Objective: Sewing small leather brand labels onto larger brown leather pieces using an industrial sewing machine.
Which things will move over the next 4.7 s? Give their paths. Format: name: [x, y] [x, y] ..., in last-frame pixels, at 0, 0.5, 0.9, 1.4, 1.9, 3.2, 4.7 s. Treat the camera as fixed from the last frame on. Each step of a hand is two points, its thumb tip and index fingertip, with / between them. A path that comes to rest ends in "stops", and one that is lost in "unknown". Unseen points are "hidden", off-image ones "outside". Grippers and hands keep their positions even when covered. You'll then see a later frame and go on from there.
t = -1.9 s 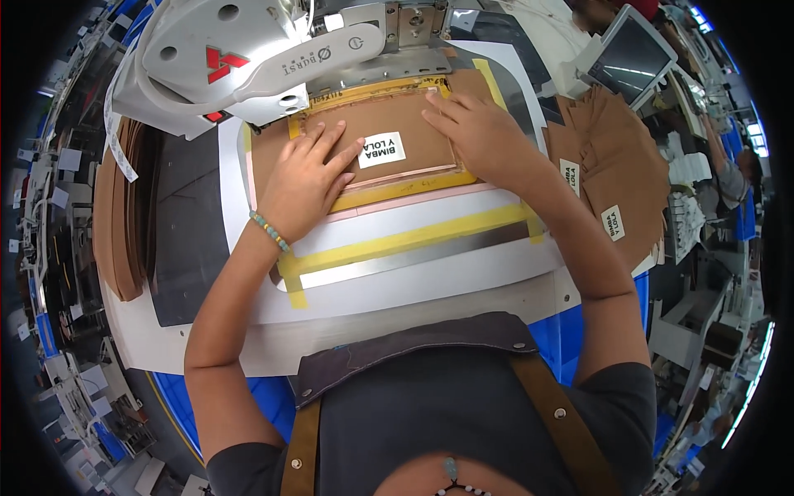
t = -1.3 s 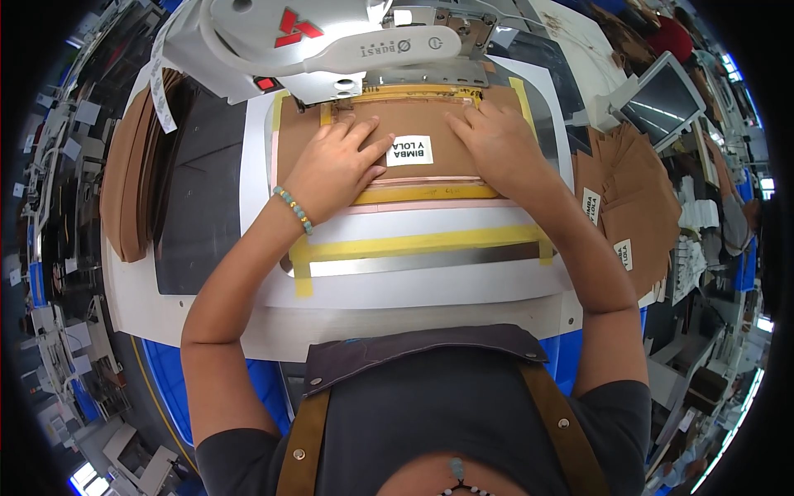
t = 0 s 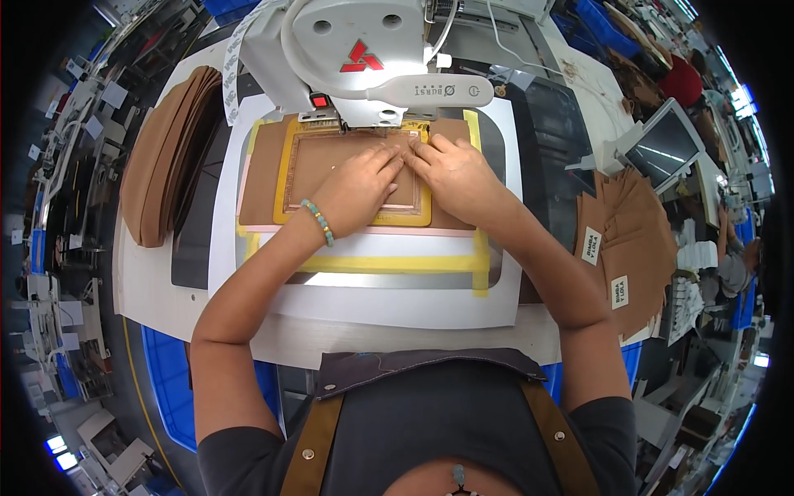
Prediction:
brown leather panel with labelled pocket: [350, 171] [330, 172] [332, 169] [333, 166] [332, 156] [341, 127] [427, 121]
small brown leather piece with brand label: [624, 288] [624, 288] [624, 288] [624, 288] [624, 288] [624, 288] [594, 191]
left hand: [390, 186]/[399, 160] [371, 176]/[378, 157] [349, 231]/[371, 201] [351, 230]/[373, 201] [355, 215]/[376, 188] [262, 138]/[267, 119] [346, 118]/[336, 102]
right hand: [429, 176]/[415, 156] [436, 211]/[414, 193] [400, 223]/[380, 210] [399, 226]/[382, 214] [405, 218]/[381, 201] [621, 252]/[621, 224] [597, 189]/[597, 180]

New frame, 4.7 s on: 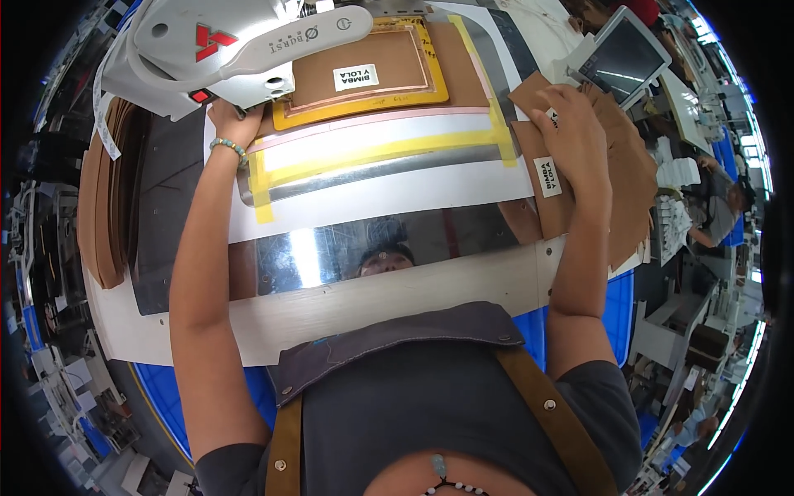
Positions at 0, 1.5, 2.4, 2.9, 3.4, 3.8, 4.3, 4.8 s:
brown leather panel with labelled pocket: [350, 77] [204, 371] [225, 378] [212, 400] hidden hidden hidden hidden
white reinforcement strip: hidden hidden hidden hidden [633, 294] [456, 221] [376, 191] [371, 174]
white reinforcement strip: hidden hidden hidden hidden [634, 299] [461, 238] [375, 198] [370, 176]
left hand: [266, 97]/[253, 85] [212, 400]/[208, 395] [242, 430]/[241, 428] [152, 348]/[142, 325] outside [430, 264]/[452, 148] [350, 209]/[348, 185] [318, 198]/[323, 174]
right hand: [552, 111]/[552, 101] [498, 219]/[491, 223] [502, 213]/[495, 215] [541, 256]/[533, 252] [632, 302]/[631, 283] [485, 235]/[459, 205] [406, 204]/[383, 177] [434, 174]/[415, 158]

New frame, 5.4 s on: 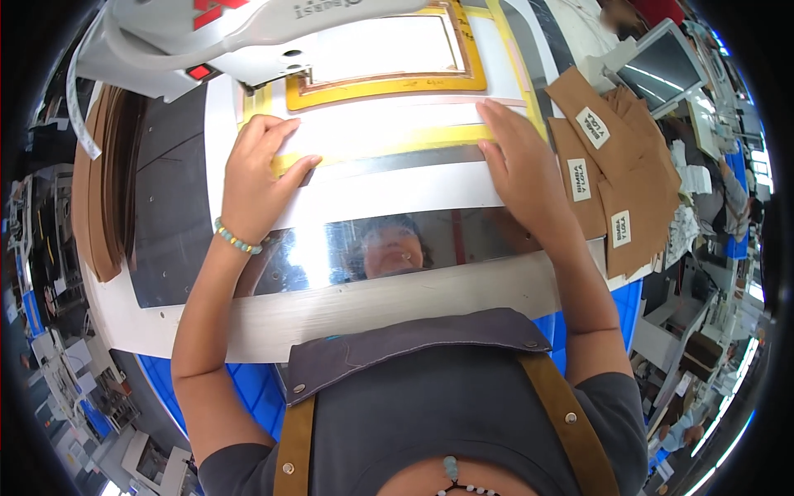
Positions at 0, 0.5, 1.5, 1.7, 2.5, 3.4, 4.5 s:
white reinforcement strip: [387, 131] [362, 123] [345, 120] [320, 102] [349, 81] [339, 79] [382, 71]
white reinforcement strip: [387, 135] [364, 129] [382, 126] stops
left hand: [311, 160]/[294, 126] [308, 153]/[300, 129] [261, 126]/[255, 119] [268, 126]/[269, 118] [331, 159]/[300, 107] stops
right hand: [482, 142]/[480, 110] [442, 153]/[430, 126] [436, 143]/[418, 121] [367, 124]/[351, 100] [356, 67]/[349, 65] [342, 73]/[344, 68] [462, 68]/[451, 74]

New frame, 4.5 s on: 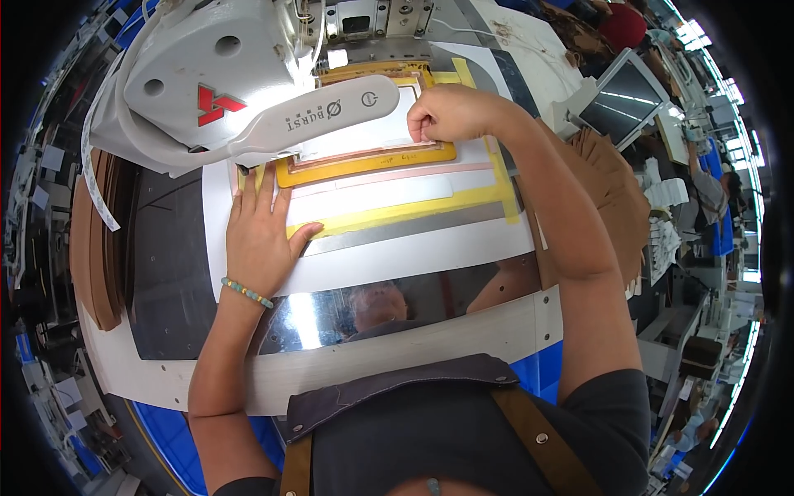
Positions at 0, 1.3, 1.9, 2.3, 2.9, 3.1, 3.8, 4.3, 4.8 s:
large plain brown leather panel: [83, 242] [83, 242] [83, 242] [84, 233] [169, 245] [168, 247] [258, 182] [371, 131] [371, 130]
left hand: [318, 225]/[285, 177] [321, 216]/[287, 176] [233, 187]/[208, 158] [98, 208]/[97, 205] [204, 277]/[204, 264] [194, 306]/[191, 292] [191, 249]/[189, 228] [256, 206]/[265, 189] [250, 208]/[256, 192]
right hand: [434, 134]/[424, 141] [398, 126]/[363, 134] [402, 138]/[372, 131] [464, 131]/[444, 124] [340, 228]/[322, 222] [288, 229]/[276, 225] [395, 192]/[394, 191] [490, 172]/[485, 162] [486, 168]/[482, 162]

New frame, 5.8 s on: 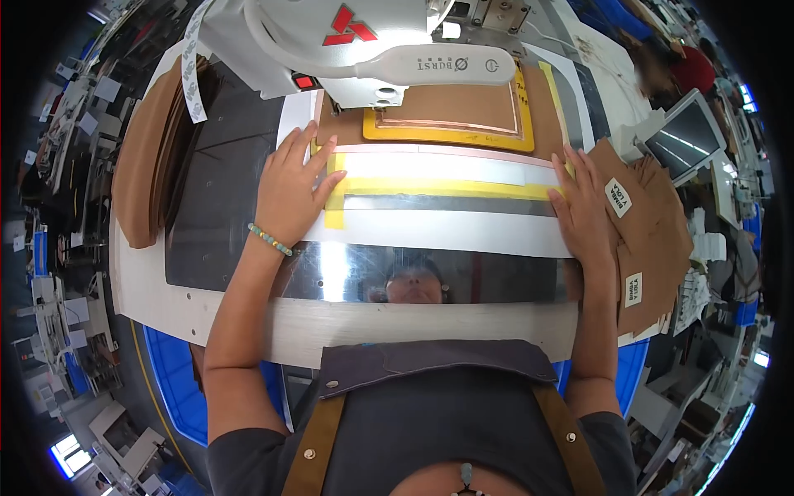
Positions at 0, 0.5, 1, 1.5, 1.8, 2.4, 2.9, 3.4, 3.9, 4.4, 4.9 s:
small brown leather piece with brand label: [620, 196] [620, 196] [613, 194] [467, 85] [430, 99] [414, 99] [438, 97] [439, 85] [440, 82] [430, 118] [434, 148]
left hand: [335, 173]/[330, 138] [320, 170]/[321, 137] [319, 168]/[321, 136] [321, 166]/[321, 130] [322, 129]/[327, 107] [344, 99]/[354, 84] [343, 102]/[353, 84] [341, 104]/[351, 81] [337, 99]/[350, 80] [320, 106]/[323, 93] [310, 145]/[316, 136]
right hand: [550, 189]/[556, 158] [543, 189]/[553, 160] [623, 187]/[629, 181] [475, 78]/[459, 70] [439, 97]/[430, 92] [428, 100]/[416, 94] [405, 122]/[380, 123] [403, 116]/[381, 116] [402, 115]/[382, 116] [402, 114]/[379, 107] [403, 140]/[385, 142]

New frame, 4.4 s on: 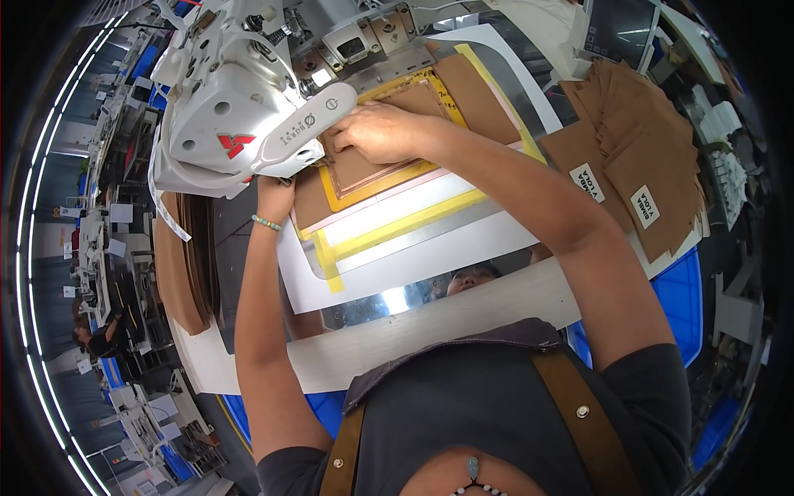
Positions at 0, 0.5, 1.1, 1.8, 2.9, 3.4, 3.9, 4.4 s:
large plain brown leather panel: [378, 161] [378, 161] [395, 166] [389, 175] [368, 188] [338, 201] [320, 210] [316, 206]
small brown leather piece with brand label: [381, 139] [393, 164] [399, 169] [398, 172] [368, 183] [335, 196] [320, 205] [320, 204]
left hand: [295, 169]/[294, 157] [293, 209]/[296, 199] [377, 202]/[375, 167] [383, 203]/[373, 169] [406, 193]/[398, 165] [379, 192]/[373, 165] [351, 211]/[352, 186] [363, 254]/[371, 215]
right hand: [356, 147]/[337, 150] [365, 170]/[352, 178] [473, 147]/[450, 132] [464, 147]/[438, 130] [427, 158]/[421, 153] [391, 173]/[383, 164] [404, 194]/[383, 186] [404, 215]/[375, 209]

